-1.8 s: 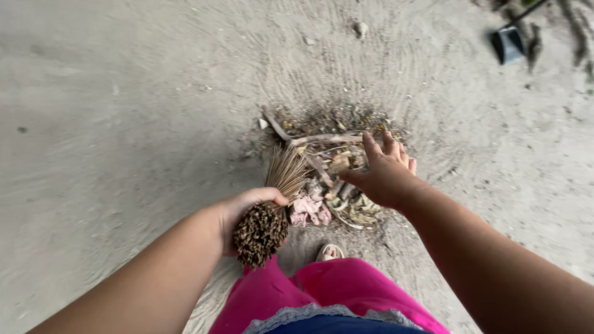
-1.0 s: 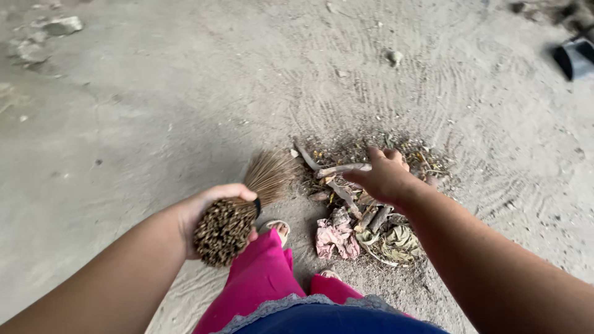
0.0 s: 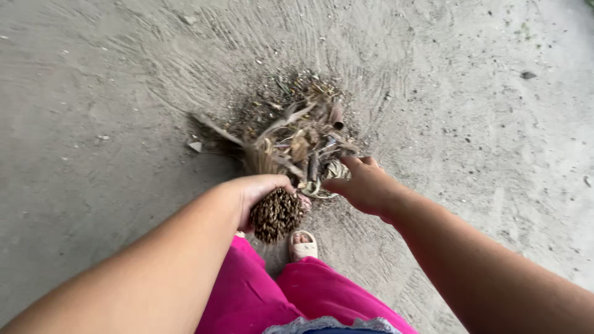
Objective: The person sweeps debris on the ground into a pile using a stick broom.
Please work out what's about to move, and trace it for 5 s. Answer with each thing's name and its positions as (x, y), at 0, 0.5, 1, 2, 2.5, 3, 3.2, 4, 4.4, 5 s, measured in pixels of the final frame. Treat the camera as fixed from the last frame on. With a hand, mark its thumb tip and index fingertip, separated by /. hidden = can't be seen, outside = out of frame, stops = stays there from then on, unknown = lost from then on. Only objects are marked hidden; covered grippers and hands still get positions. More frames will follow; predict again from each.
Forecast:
stick broom: (273, 201) (151, 246) (169, 258) (202, 127) (175, 93) (65, 45) (11, 27) (237, 104) (209, 73) outside
pile of twigs, leaves and litter: (290, 139) (291, 142) (291, 142) (291, 142) (290, 118) (279, 88) (279, 88) (301, 77) (292, 143) (292, 143)
left hand: (291, 190)/(290, 205) (172, 219)/(181, 254) (186, 229)/(190, 254) (230, 126)/(223, 134) (206, 84)/(194, 101) (96, 22)/(92, 63) (47, 9)/(39, 40) (258, 113)/(249, 122) (237, 69)/(225, 83) outside/(207, 7)
right hand: (322, 184)/(342, 155) (255, 161)/(277, 130) (280, 163)/(297, 138) (289, 140)/(311, 141) (277, 106)/(300, 112) (260, 68)/(283, 75) (275, 88)/(295, 93) (312, 130)/(331, 142) (299, 100)/(314, 107) (297, 77)/(310, 87)

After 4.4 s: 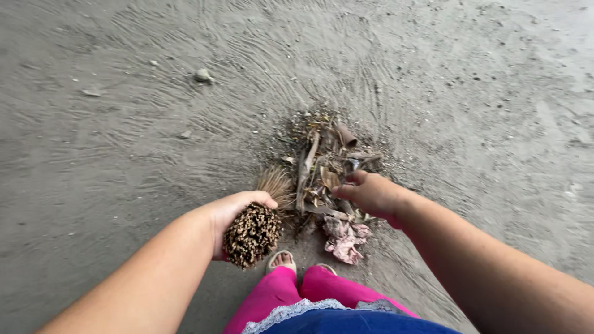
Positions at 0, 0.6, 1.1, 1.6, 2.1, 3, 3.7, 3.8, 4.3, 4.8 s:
stick broom: (257, 225) (218, 185) (77, 144) (181, 137) (199, 126) (153, 88) (235, 111) (225, 108) (178, 104) (125, 63)
pile of twigs, leaves and litter: (327, 181) (327, 181) (327, 181) (327, 181) (250, 120) (267, 102) (295, 141) (295, 143) (303, 160) (303, 160)
left hand: (274, 207)/(272, 224) (231, 162)/(230, 181) (95, 127)/(94, 141) (201, 132)/(200, 140) (217, 120)/(213, 132) (168, 89)/(166, 96) (251, 115)/(245, 122) (242, 108)/(236, 116) (199, 97)/(194, 109) (143, 58)/(140, 68)
right hand: (332, 194)/(343, 183) (317, 172)/(328, 165) (251, 133)/(271, 134) (272, 131)/(296, 139) (234, 105)/(258, 59) (284, 118)/(317, 88) (284, 123)/(324, 102) (275, 127)/(315, 105) (254, 113)/(286, 89) (266, 86)/(293, 66)

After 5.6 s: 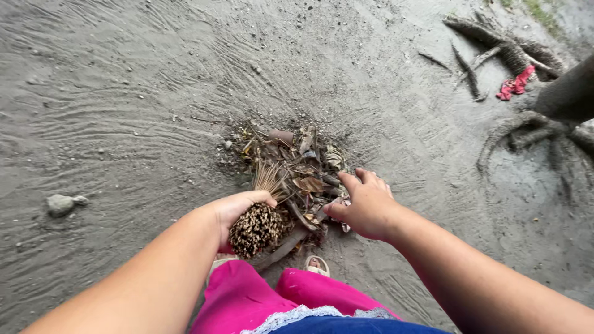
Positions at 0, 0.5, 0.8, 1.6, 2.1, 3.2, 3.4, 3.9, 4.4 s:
stick broom: (260, 217) (108, 221) (179, 177) (254, 201) (242, 189) (211, 86) (269, 117) (239, 50) (246, 3)
left hand: (275, 207)/(274, 218) (129, 198)/(130, 215) (201, 167)/(203, 177) (275, 188)/(270, 202) (260, 175)/(254, 196) (230, 85)/(223, 99) (288, 120)/(275, 132) (256, 50)/(244, 59) (268, 2)/(256, 13)
right hand: (327, 210)/(344, 172) (299, 197)/(319, 163) (349, 222)/(371, 197) (329, 196)/(347, 170) (333, 195)/(348, 169) (339, 145)/(365, 143) (342, 146)/(371, 147) (328, 113)/(356, 115) (329, 84)/(351, 92)

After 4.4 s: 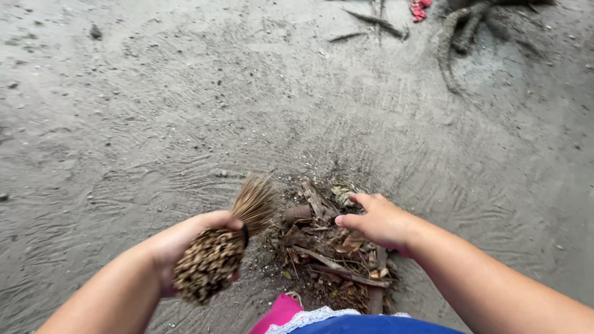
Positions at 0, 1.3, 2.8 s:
stick broom: (223, 247) outside outside
left hand: (240, 224)/(238, 243) (497, 327)/outside outside
right hand: (339, 222)/(354, 196) outside outside

